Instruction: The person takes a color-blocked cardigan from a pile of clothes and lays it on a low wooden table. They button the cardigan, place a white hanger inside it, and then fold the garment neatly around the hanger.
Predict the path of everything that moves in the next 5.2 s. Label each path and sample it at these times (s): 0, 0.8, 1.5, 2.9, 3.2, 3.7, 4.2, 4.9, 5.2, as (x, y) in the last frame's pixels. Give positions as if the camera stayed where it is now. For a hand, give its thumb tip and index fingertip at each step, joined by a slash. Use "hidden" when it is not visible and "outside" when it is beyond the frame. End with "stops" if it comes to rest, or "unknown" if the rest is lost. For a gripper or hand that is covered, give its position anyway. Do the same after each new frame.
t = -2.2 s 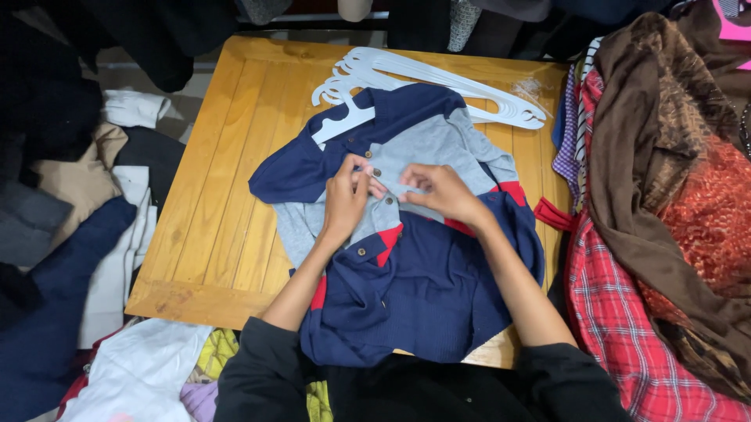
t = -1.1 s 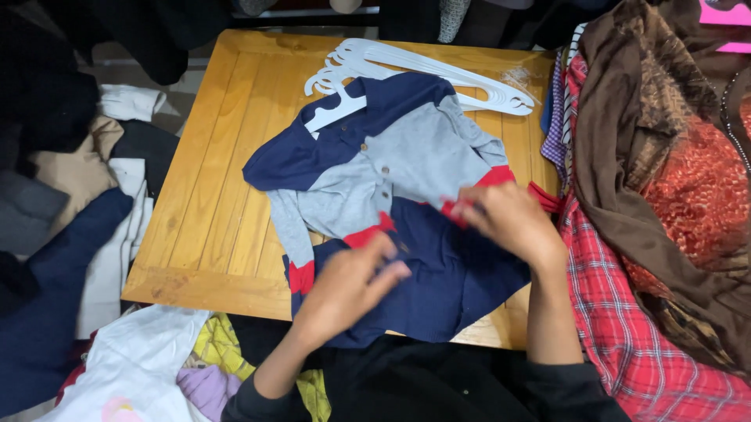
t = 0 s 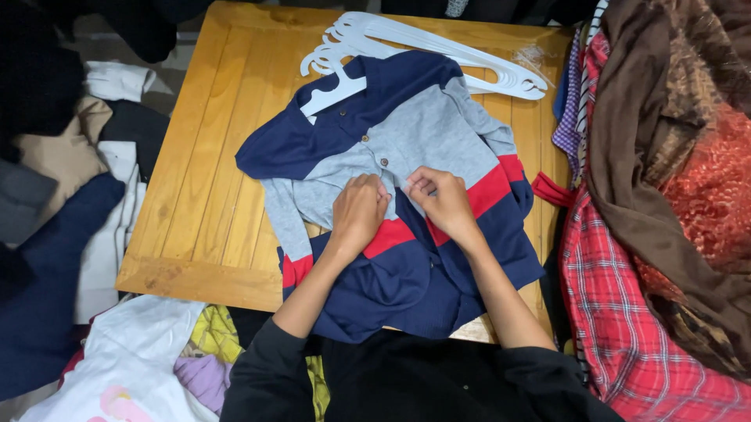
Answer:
left hand: (386, 200)/(380, 199) (397, 188)/(397, 186) (386, 187)/(394, 184) (396, 191)/(403, 184) (392, 205)/(395, 208) (410, 220)/(403, 220) (409, 216)/(406, 216) (411, 209)/(409, 210) (412, 207)/(411, 211)
right hand: (412, 191)/(406, 186) (413, 186)/(399, 181) (400, 192)/(400, 182) (424, 159)/(422, 155) (416, 181)/(410, 169) (426, 219)/(433, 210) (428, 206)/(435, 205) (428, 209)/(420, 198) (427, 213)/(416, 199)

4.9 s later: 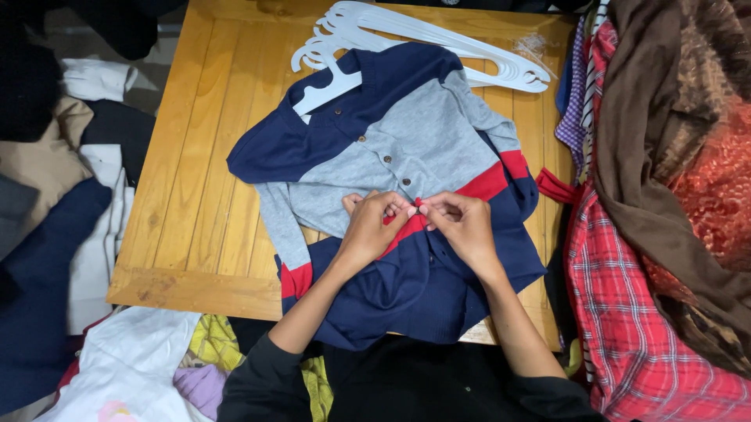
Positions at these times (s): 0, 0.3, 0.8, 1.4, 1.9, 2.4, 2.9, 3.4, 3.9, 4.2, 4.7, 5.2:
left hand: (411, 214)/(409, 215) (412, 212)/(412, 216) (411, 212)/(411, 221) (413, 210)/(409, 217) (428, 222)/(421, 208) (404, 224)/(408, 223) (413, 245)/(399, 244) (415, 239)/(404, 244) (438, 234)/(430, 238) (439, 237)/(432, 241) (432, 233)/(429, 244) (440, 231)/(430, 241)
right hand: (428, 213)/(420, 202) (427, 218)/(417, 204) (420, 217)/(418, 205) (415, 219)/(416, 206) (438, 191)/(434, 181) (431, 202)/(420, 195) (444, 244)/(449, 240) (448, 232)/(451, 227) (450, 235)/(443, 229) (446, 238)/(444, 230) (440, 242)/(442, 234) (436, 244)/(441, 238)

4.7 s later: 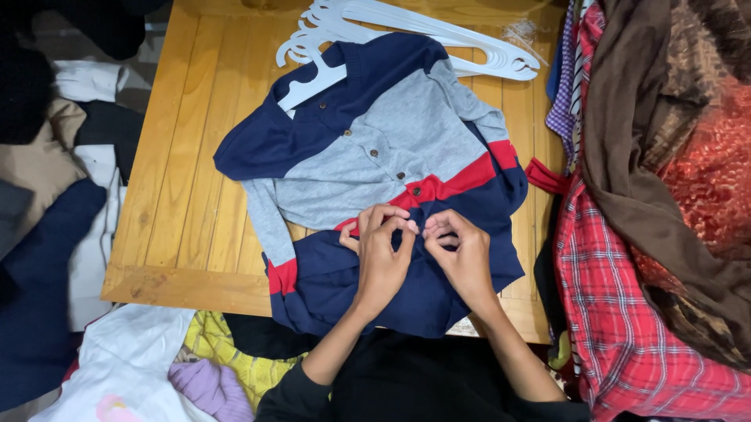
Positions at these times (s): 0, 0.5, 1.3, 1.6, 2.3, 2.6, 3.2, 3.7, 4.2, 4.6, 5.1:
left hand: (415, 226)/(413, 237) (422, 224)/(413, 234) (418, 222)/(410, 235) (428, 235)/(415, 228) (404, 255)/(380, 240) (378, 243)/(376, 246) (375, 251)/(372, 255) (369, 231)/(366, 227) (415, 260)/(408, 252) (432, 260)/(422, 260) (396, 216)/(395, 214)
right hand: (425, 235)/(427, 227) (420, 237)/(424, 231) (428, 237)/(426, 230) (448, 205)/(443, 199) (455, 219)/(459, 215) (479, 191)/(477, 190) (469, 220)/(471, 179) (481, 201)/(485, 204) (446, 221)/(456, 212) (449, 217)/(450, 209) (481, 208)/(482, 209)

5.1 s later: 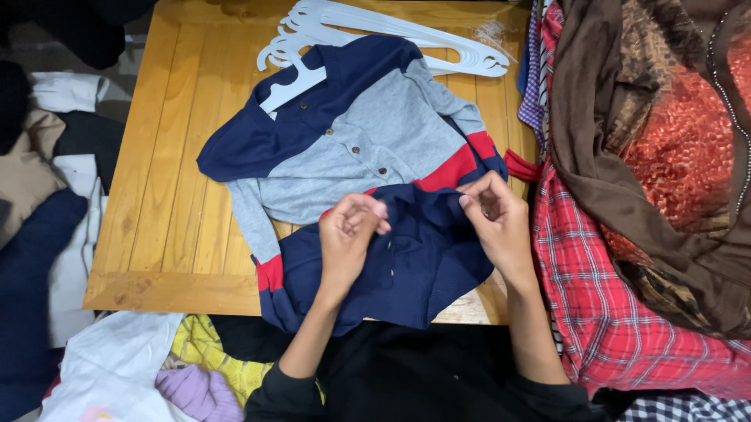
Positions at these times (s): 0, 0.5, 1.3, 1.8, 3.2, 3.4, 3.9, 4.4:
left hand: (381, 209)/(380, 207) (414, 235)/(411, 234) (410, 233)/(409, 232) (410, 231)/(407, 230) (375, 183)/(370, 193) (377, 200)/(366, 191) (387, 231)/(376, 233) (385, 237)/(378, 241)
right hand: (461, 197)/(463, 197) (426, 231)/(428, 223) (420, 237)/(419, 229) (415, 236)/(415, 234) (400, 236)/(410, 211) (414, 227)/(418, 221) (414, 216)/(417, 213) (404, 248)/(402, 232)

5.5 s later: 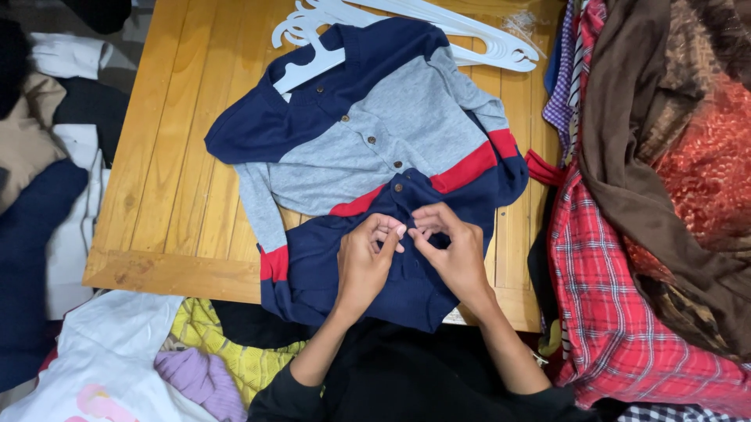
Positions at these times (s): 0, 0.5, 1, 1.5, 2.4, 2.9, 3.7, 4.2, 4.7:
left hand: (402, 228)/(401, 232) (402, 225)/(403, 226) (395, 218)/(403, 222) (400, 216)/(401, 220) (402, 212)/(404, 212) (399, 220)/(400, 205) (391, 256)/(401, 243) (397, 249)/(398, 241) (401, 251)/(399, 247)
right hand: (410, 232)/(414, 215) (412, 226)/(410, 218) (407, 226)/(410, 214) (410, 224)/(415, 211) (417, 219)/(415, 214) (406, 250)/(419, 242) (424, 235)/(431, 224) (413, 252)/(420, 232) (409, 252)/(422, 238)

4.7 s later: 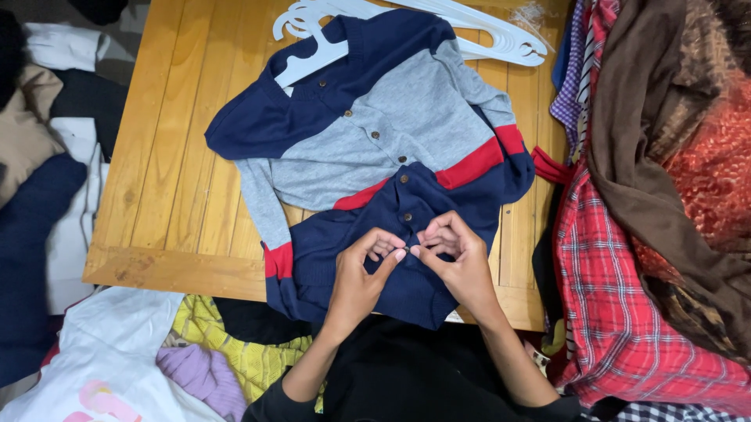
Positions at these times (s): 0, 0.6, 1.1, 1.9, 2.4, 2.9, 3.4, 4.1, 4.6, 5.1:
navy, grey and red cardigan: (383, 168) (381, 167) (382, 168) (382, 168) (382, 167) (382, 168) (381, 169) (379, 167) (373, 174) (359, 176)
left hand: (404, 249)/(403, 245) (407, 250)/(404, 246) (409, 242)/(404, 238) (396, 237)/(391, 259) (396, 238)/(375, 239) (407, 240)/(395, 252) (407, 243)/(374, 233) (326, 252)/(310, 251) (298, 291)/(289, 296) (221, 243)/(208, 213)
right hand: (412, 250)/(426, 236) (411, 252)/(421, 236) (412, 245)/(414, 240) (405, 247)/(408, 249) (411, 241)/(415, 246) (418, 242)/(421, 244) (413, 241)/(416, 240) (511, 203)/(536, 181) (509, 184)/(517, 187) (488, 192)/(520, 146)

